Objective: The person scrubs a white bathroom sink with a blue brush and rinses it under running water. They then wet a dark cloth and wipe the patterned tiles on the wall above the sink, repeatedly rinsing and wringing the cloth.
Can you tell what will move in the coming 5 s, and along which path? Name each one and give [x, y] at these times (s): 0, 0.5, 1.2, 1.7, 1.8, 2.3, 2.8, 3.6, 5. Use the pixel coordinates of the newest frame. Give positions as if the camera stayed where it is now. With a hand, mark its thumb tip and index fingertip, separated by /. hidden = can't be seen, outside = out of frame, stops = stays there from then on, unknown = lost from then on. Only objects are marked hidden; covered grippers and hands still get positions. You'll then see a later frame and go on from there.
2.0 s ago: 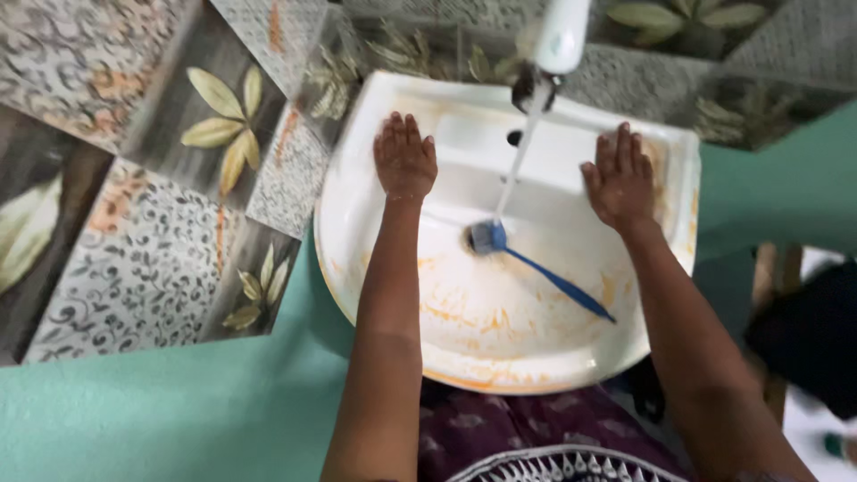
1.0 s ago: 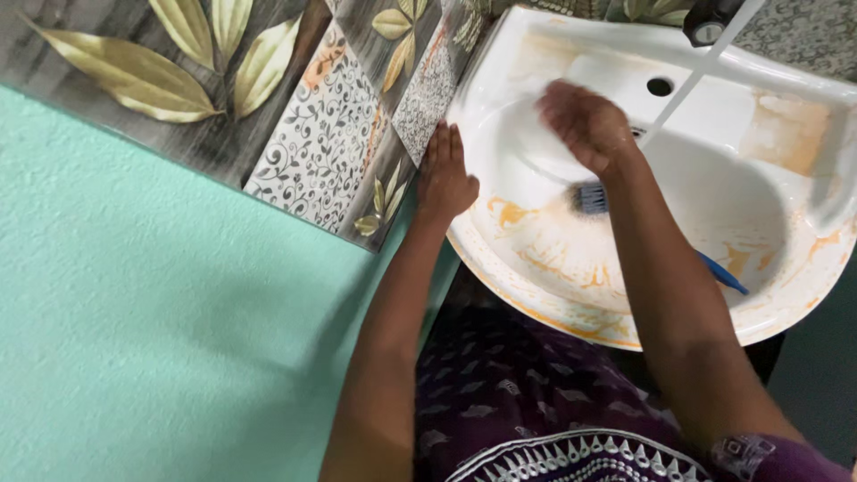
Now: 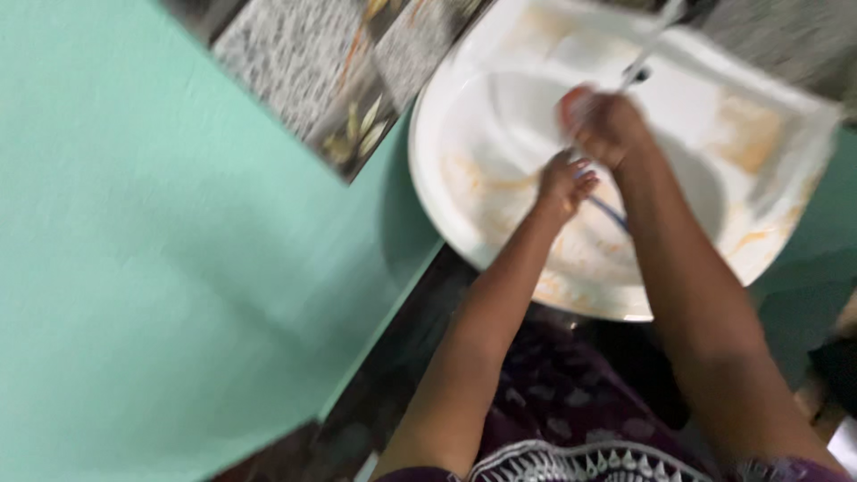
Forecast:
left hand: [575, 157]/[578, 146] [579, 115]/[570, 138] [419, 220]/[388, 183] [582, 269]/[552, 234] [610, 248]/[588, 224] [512, 126]/[510, 155] [453, 258]/[443, 261] [506, 256]/[500, 233] [626, 113]/[645, 124]
right hand: [594, 93]/[591, 87] [616, 131]/[607, 127] [438, 204]/[422, 200] [603, 141]/[597, 134] [607, 140]/[602, 134] [588, 142]/[581, 137] [473, 214]/[462, 222] [597, 145]/[597, 150] [652, 163]/[639, 161]

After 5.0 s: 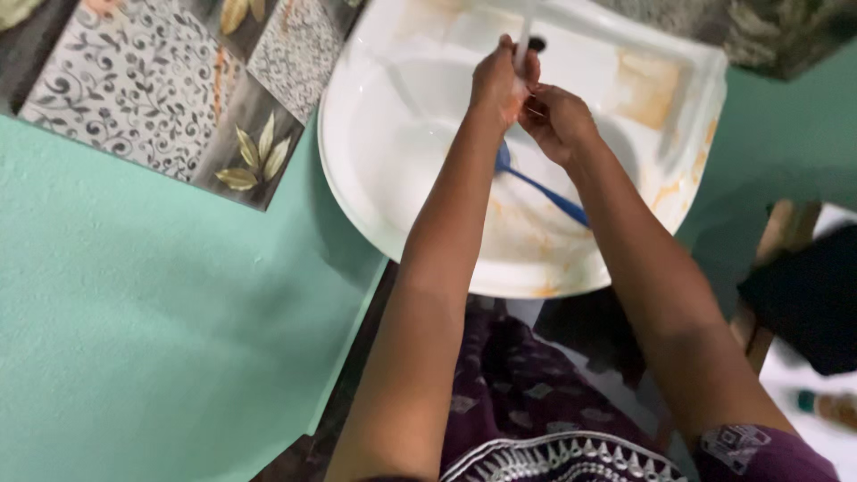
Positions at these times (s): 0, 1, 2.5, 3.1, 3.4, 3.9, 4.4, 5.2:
left hand: [504, 33]/[526, 43] [511, 285]/[513, 245] outside outside/[589, 17] [597, 92]/[602, 100] [553, 68]/[559, 74] [588, 128]/[588, 137] [704, 84]/[702, 61]
right hand: [538, 87]/[525, 87] [487, 230]/[486, 224] [679, 11]/[673, 14] [712, 94]/[736, 77] [610, 186]/[635, 157] [515, 44]/[512, 53] [622, 109]/[594, 100] [741, 96]/[727, 90]

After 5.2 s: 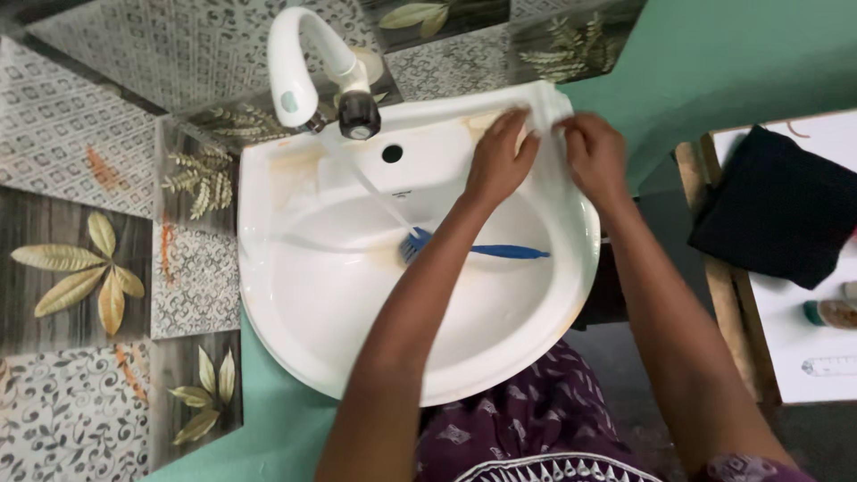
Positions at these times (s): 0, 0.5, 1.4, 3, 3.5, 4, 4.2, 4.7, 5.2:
left hand: [535, 139]/[523, 117] [507, 228]/[520, 193] [297, 218]/[304, 209] [263, 360]/[265, 335] [386, 209]/[390, 203] [304, 212]/[306, 202] [259, 161]/[224, 145] [259, 167]/[231, 152] [275, 165]/[251, 153]
right hand: [573, 133]/[561, 129] [510, 241]/[525, 205] [358, 216]/[351, 218] [337, 266]/[338, 272] [361, 198]/[357, 204] [338, 248]/[339, 246] [320, 203]/[318, 208] [346, 186]/[336, 192] [338, 188]/[334, 189]

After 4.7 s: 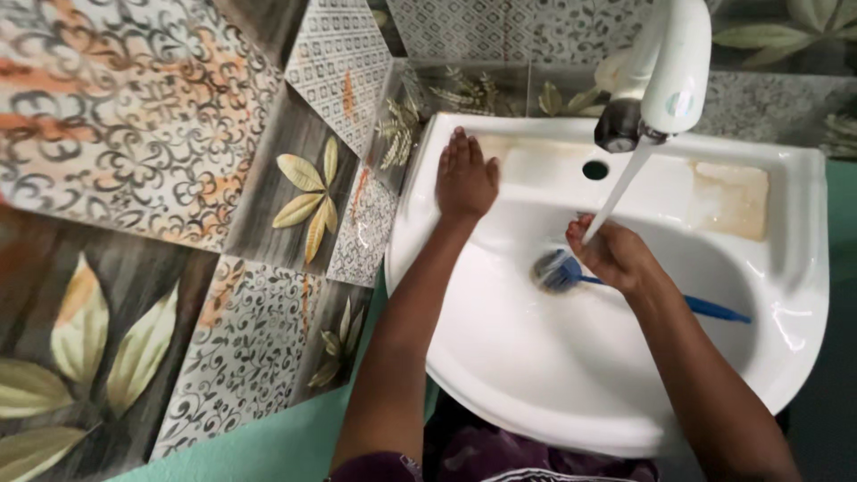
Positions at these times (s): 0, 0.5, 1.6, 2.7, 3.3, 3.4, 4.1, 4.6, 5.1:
blue scrub brush: [589, 280] [589, 280] [589, 280] [620, 305] [629, 296] [619, 289] [642, 310] [596, 314] [586, 320]
dark chrome tap knob: [619, 129] [619, 129] [619, 129] [619, 129] [619, 129] [619, 129] [619, 129] [683, 144] [709, 140]
left hand: [497, 162]/[472, 135] [521, 168]/[496, 145] [662, 128]/[656, 143] [533, 286]/[531, 278] [524, 285]/[518, 277] [519, 282]/[514, 276] [515, 268]/[520, 259] [700, 117]/[704, 120] [726, 103]/[713, 115]
right hand: [592, 219]/[579, 222] [601, 225]/[602, 226] [616, 292]/[603, 294] [723, 378]/[697, 348] [686, 369]/[668, 340] [693, 371]/[675, 340] [718, 395]/[698, 363] [657, 376]/[644, 350] [653, 377]/[639, 354]

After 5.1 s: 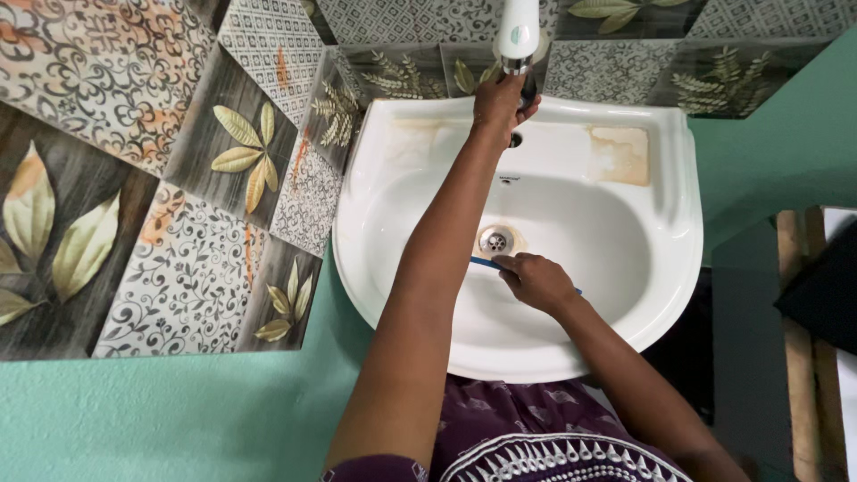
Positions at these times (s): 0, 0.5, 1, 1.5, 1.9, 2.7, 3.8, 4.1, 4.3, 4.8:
blue scrub brush: [483, 262] [476, 262] [480, 254] [450, 141] [451, 124] [505, 136] stops
dark chrome tap knob: [520, 91] [504, 99] stops
left hand: [527, 65]/[526, 76] [507, 152]/[499, 156] [484, 202]/[487, 197] [430, 144]/[406, 124] [452, 139]/[418, 122] [489, 145]/[487, 125] [448, 108]/[464, 104] [456, 109]/[471, 107] [465, 90]/[484, 91] [506, 76]/[511, 79]
right hand: [505, 274]/[496, 260] [503, 278]/[496, 264] [507, 271]/[500, 258] [497, 176]/[492, 154] [501, 145]/[487, 119] [537, 140]/[537, 124] [557, 99]/[503, 110] [509, 141]/[496, 173] [520, 157]/[504, 173] [492, 270]/[489, 266]

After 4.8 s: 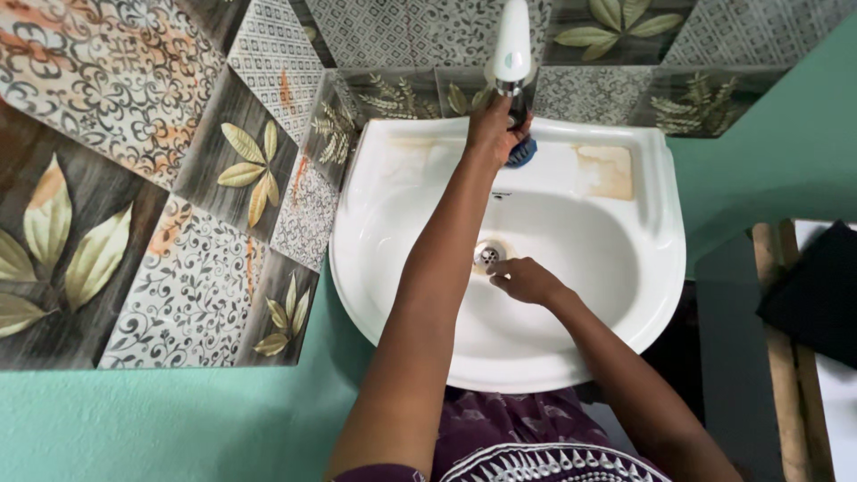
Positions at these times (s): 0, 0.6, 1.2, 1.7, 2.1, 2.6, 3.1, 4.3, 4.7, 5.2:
black cloth: [814, 295] [814, 295] [814, 295] [851, 237] [837, 236] [544, 282] [498, 285] [507, 262] [500, 270] [498, 257]
dark chrome tap knob: [516, 112] [490, 82] [490, 82] [490, 82] [490, 82] [490, 82] [503, 130] stops
left hand: [511, 89]/[515, 92] [520, 179]/[531, 168] [555, 241]/[562, 229] [776, 251]/[764, 220] [805, 243]/[769, 217] [506, 277]/[485, 250] [492, 223]/[492, 215] [486, 240]/[483, 230] [494, 242]/[488, 234] [495, 248]/[491, 236]
right hand: [495, 279]/[491, 275] [517, 269]/[514, 263] [607, 240]/[602, 224] [789, 288]/[843, 272] [841, 271]/[853, 256] [571, 241]/[572, 220] [488, 142]/[517, 116] [508, 229]/[502, 221] [497, 247]/[502, 229] [497, 256]/[499, 231]

